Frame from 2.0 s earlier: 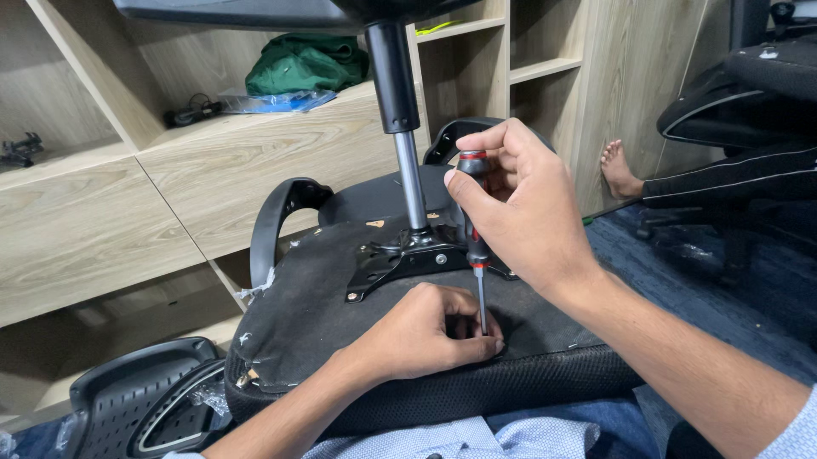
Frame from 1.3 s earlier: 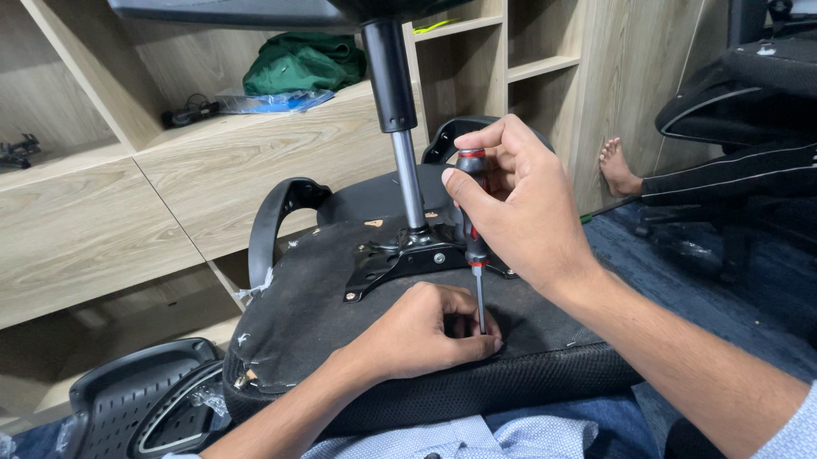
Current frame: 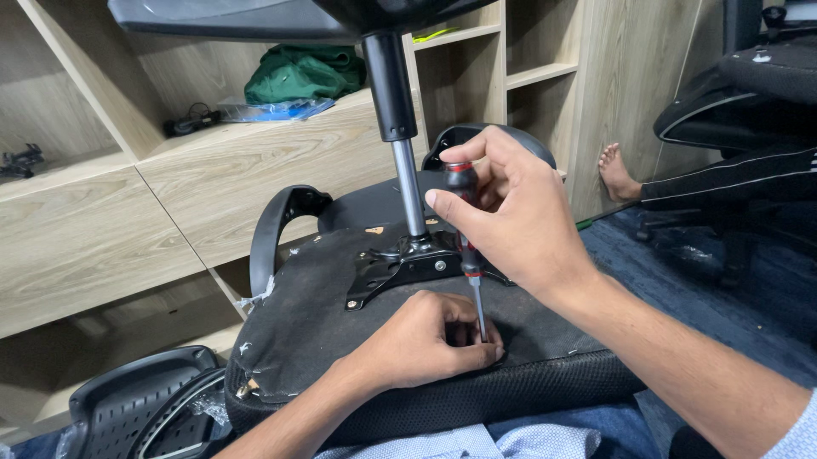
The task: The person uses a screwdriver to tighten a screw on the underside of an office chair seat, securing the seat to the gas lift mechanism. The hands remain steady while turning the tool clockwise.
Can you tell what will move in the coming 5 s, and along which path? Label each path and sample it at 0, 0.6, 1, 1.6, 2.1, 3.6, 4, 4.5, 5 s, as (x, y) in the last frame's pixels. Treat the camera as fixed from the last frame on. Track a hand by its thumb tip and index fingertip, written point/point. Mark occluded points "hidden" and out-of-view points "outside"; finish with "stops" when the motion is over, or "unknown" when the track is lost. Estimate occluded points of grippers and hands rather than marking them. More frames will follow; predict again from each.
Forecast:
right hand: (433, 200)/(447, 168) (442, 179)/(443, 158) (440, 181)/(451, 169) (440, 194)/(449, 163) (440, 205)/(452, 158) (447, 213)/(463, 156) stops

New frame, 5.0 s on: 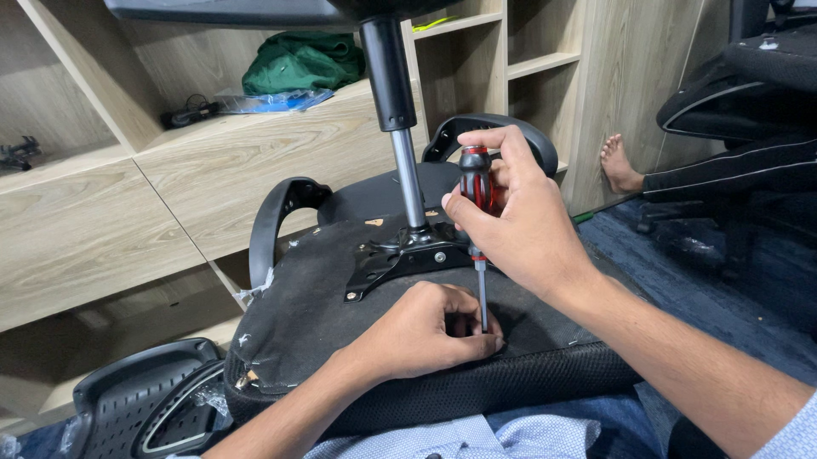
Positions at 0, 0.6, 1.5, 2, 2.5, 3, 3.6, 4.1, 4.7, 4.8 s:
right hand: (450, 199)/(467, 143) (449, 200)/(465, 142) (450, 200)/(467, 142) (451, 203)/(470, 139) (455, 204)/(476, 142) (458, 202)/(477, 142) (462, 203)/(485, 140) (465, 199)/(489, 142) (464, 186)/(480, 144) (474, 169)/(472, 145)

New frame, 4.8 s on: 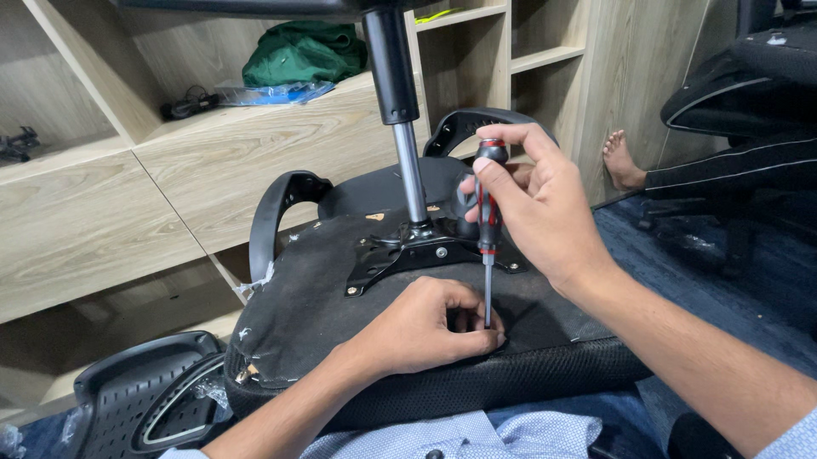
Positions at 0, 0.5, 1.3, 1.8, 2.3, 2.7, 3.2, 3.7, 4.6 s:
red and black screwdriver: (489, 231) (480, 235) (488, 234) (488, 233) (491, 232) (493, 231) (497, 230) (500, 231) (516, 233)
right hand: (477, 166)/(476, 142) (451, 183)/(458, 142) (470, 166)/(470, 141) (463, 174)/(471, 144) (467, 170)/(476, 141) (470, 166)/(481, 140) (476, 165)/(488, 139) (480, 165)/(494, 137) (503, 171)/(523, 141)

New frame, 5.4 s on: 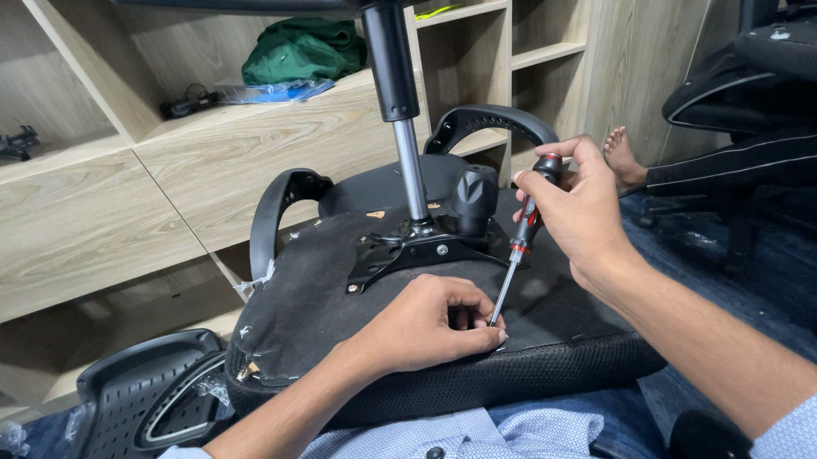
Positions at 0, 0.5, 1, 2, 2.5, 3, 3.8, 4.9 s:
red and black screwdriver: (523, 235) (501, 228) stops
left hand: (500, 339)/(492, 335) (498, 340)/(493, 335) (500, 340)/(481, 341) (508, 347)/(475, 342) (499, 343)/(488, 339) (506, 346)/(478, 345) stops
right hand: (520, 177)/(537, 154) (501, 160)/(500, 137) (495, 159)/(481, 135) (487, 156)/(487, 141) (491, 149)/(490, 140) (508, 145)/(496, 139) (518, 144)/(504, 135) (509, 143)/(497, 139)

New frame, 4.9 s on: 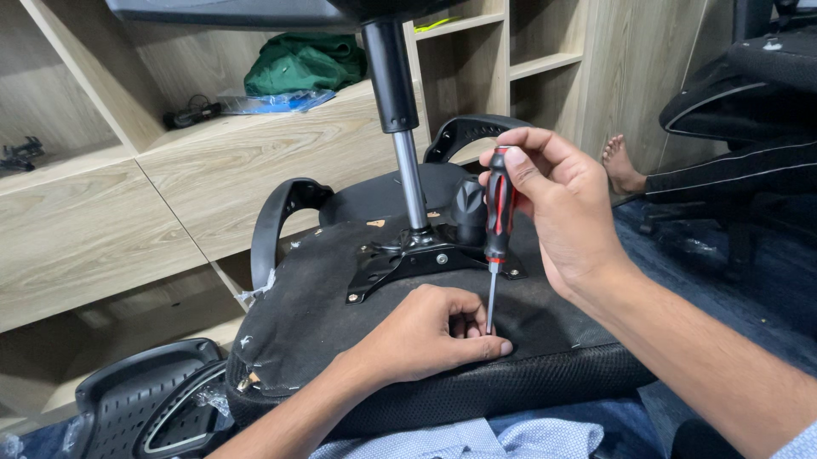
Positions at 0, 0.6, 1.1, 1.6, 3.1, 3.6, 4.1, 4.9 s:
right hand: (509, 149)/(497, 145) (495, 159)/(500, 145) (514, 148)/(497, 145) (500, 157)/(496, 148) (491, 154)/(492, 146) (518, 145)/(499, 147) (504, 150)/(493, 149) (496, 156)/(490, 147)

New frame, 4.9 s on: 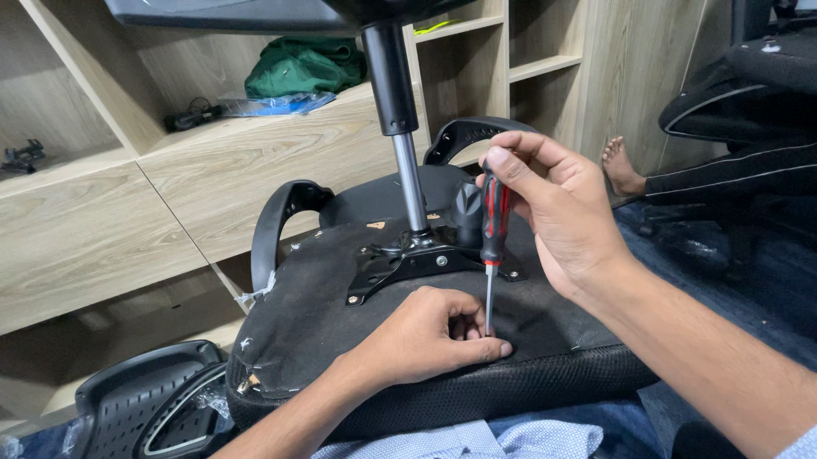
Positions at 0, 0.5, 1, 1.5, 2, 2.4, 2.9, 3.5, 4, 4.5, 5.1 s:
right hand: (496, 157)/(490, 148) (499, 154)/(499, 149) (506, 144)/(488, 145) (489, 160)/(495, 149) (509, 147)/(488, 147) (502, 155)/(486, 148) (495, 160)/(487, 145) (485, 162)/(487, 145) (507, 151)/(493, 146) (500, 153)/(504, 146) (514, 146)/(505, 149)

